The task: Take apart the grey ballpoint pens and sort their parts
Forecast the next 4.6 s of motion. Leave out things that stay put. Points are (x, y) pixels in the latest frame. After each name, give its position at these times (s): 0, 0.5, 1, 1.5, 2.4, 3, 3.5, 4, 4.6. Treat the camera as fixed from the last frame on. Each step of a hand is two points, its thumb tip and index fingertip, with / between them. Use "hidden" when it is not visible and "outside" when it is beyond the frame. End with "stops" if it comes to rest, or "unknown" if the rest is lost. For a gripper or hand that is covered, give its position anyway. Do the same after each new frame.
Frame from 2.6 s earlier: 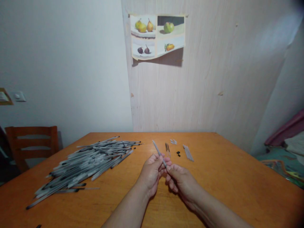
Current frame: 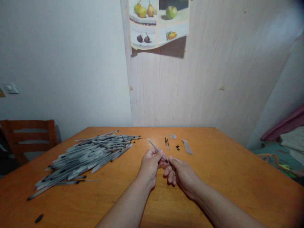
translucent grey pen barrel: (157, 149) (157, 150) (153, 150) (150, 150) (150, 149) (151, 150) (138, 148) (143, 146) (145, 146)
small black pen end plug: (167, 161) (167, 161) (168, 163) (182, 150) (180, 148) stops
black ink refill: hidden hidden hidden hidden hidden hidden (168, 157) (164, 147) (164, 144)
left hand: (164, 150)/(161, 154) (164, 150)/(161, 154) (157, 148)/(155, 152) (153, 149)/(153, 152) (154, 149)/(153, 151) (155, 149)/(154, 152) (142, 142)/(142, 149) (149, 144)/(148, 150) (151, 144)/(149, 150)
right hand: (169, 156)/(165, 166) (164, 162)/(168, 165) (166, 165)/(169, 170) (185, 150)/(184, 153) (183, 148)/(184, 151) (163, 160)/(165, 164) (179, 167)/(183, 174) (166, 149)/(168, 153) (165, 147)/(167, 151)

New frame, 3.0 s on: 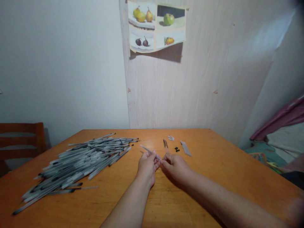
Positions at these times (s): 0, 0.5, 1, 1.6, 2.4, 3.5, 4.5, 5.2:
translucent grey pen barrel: (151, 152) (138, 151) (142, 149) (145, 149) (155, 147) (187, 147) stops
black ink refill: hidden (168, 159) (163, 149) (164, 146) stops
left hand: (155, 151)/(154, 155) (142, 145)/(142, 152) (148, 146)/(147, 152) (150, 146)/(149, 152) (162, 151)/(159, 155) (159, 151)/(158, 157) stops
right hand: (163, 162)/(165, 167) (179, 169)/(184, 175) (165, 151)/(167, 154) (164, 149)/(166, 153) (159, 156)/(161, 163) (195, 152)/(197, 157) (193, 152)/(190, 153) (194, 151)/(192, 151)

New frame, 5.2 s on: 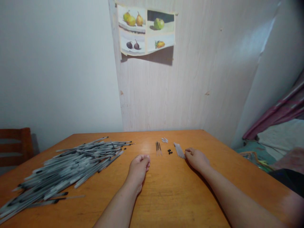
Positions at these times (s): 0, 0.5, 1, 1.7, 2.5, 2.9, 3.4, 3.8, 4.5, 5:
translucent grey pen barrel: hidden hidden hidden hidden hidden hidden hidden hidden (146, 149) (155, 155)
small black pen end plug: hidden hidden hidden hidden hidden hidden hidden hidden (141, 133) (146, 141)
left hand: (152, 155)/(150, 161) (146, 155)/(144, 160) (131, 156)/(130, 159) (91, 175)/(93, 174) (91, 176)/(90, 175) (91, 176)/(92, 175) (89, 175)/(90, 175) (94, 174)/(94, 173) (148, 150)/(148, 150) (159, 159)/(158, 158)
right hand: (188, 153)/(186, 153) (177, 155)/(179, 161) (175, 157)/(179, 164) (176, 158)/(179, 164) (176, 159)/(179, 164) (176, 159)/(180, 164) (176, 159)/(180, 164) (176, 158)/(180, 164) (168, 161)/(174, 169) (164, 166)/(163, 176)

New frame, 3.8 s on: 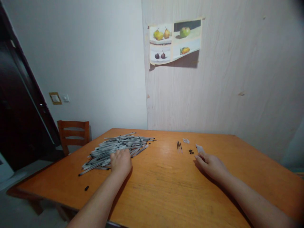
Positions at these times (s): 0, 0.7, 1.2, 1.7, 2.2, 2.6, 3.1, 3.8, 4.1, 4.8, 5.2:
translucent grey pen barrel: hidden (168, 144) (176, 149) (175, 150) (175, 149) (174, 150) (174, 150) (163, 146) (168, 149) stops
clear pen tip cone: hidden (171, 157) hidden hidden hidden hidden hidden (188, 155) (194, 144) hidden hidden
small black pen end plug: hidden (165, 130) (169, 136) (167, 137) (166, 137) (165, 138) (165, 138) (155, 137) (162, 139) stops
left hand: (129, 156)/(128, 156) (170, 145)/(170, 145) (180, 153)/(179, 152) (179, 149)/(180, 152) (179, 148)/(179, 152) (178, 148)/(178, 153) (175, 146)/(175, 152) (167, 145)/(167, 150) (173, 148)/(171, 153) (174, 149)/(173, 155) (173, 149)/(172, 156)
right hand: (197, 157)/(201, 164) (189, 157)/(195, 166) (184, 159)/(183, 169) (184, 159)/(183, 167) (183, 160)/(183, 167) (182, 160)/(182, 168) (182, 161)/(182, 170) (187, 156)/(189, 163) (193, 144)/(195, 147) (193, 142)/(194, 143) (193, 142)/(195, 144)

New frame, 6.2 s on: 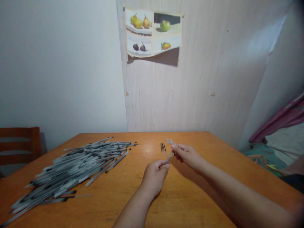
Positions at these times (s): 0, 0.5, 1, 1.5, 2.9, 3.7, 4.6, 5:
translucent grey pen barrel: (169, 160) (164, 153) (158, 156) (158, 156) (158, 156) (157, 156) (156, 157) (152, 157)
small black pen end plug: (164, 148) (177, 153) (171, 161) (170, 163) (169, 166) stops
left hand: (170, 166)/(172, 168) (168, 158)/(166, 154) (161, 154)/(163, 157) (161, 154)/(164, 160) (163, 156)/(162, 160) (163, 156)/(160, 161) (161, 155)/(159, 161) (156, 153)/(155, 159)
right hand: (172, 146)/(175, 155) (179, 152)/(179, 153) (175, 159)/(170, 169) (172, 162)/(171, 171) (168, 167)/(171, 173) stops

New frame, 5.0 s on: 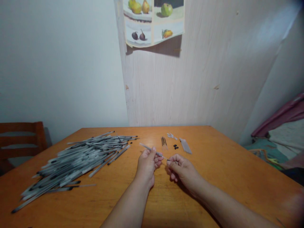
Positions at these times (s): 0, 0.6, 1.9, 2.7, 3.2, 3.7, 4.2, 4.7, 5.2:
translucent grey pen barrel: (152, 150) (148, 150) (149, 150) (143, 149) (137, 149) (141, 148) (142, 148) (143, 148) (154, 149)
small black pen end plug: (169, 160) (175, 153) (172, 148) stops
black ink refill: hidden hidden hidden (158, 156) (170, 152) (165, 146) (162, 144) stops
left hand: (156, 147)/(156, 153) (151, 146)/(152, 152) (152, 145)/(153, 151) (148, 145)/(149, 151) (141, 142)/(143, 149) (146, 143)/(147, 150) (147, 144)/(149, 150) (148, 143)/(150, 151) (162, 149)/(159, 156)
right hand: (167, 161)/(170, 165) (176, 155)/(176, 157) (174, 148)/(172, 150) (171, 162)/(171, 165) (181, 159)/(182, 164) (169, 148)/(171, 150) (165, 146)/(169, 149) (164, 148)/(166, 152) (162, 158)/(164, 163)

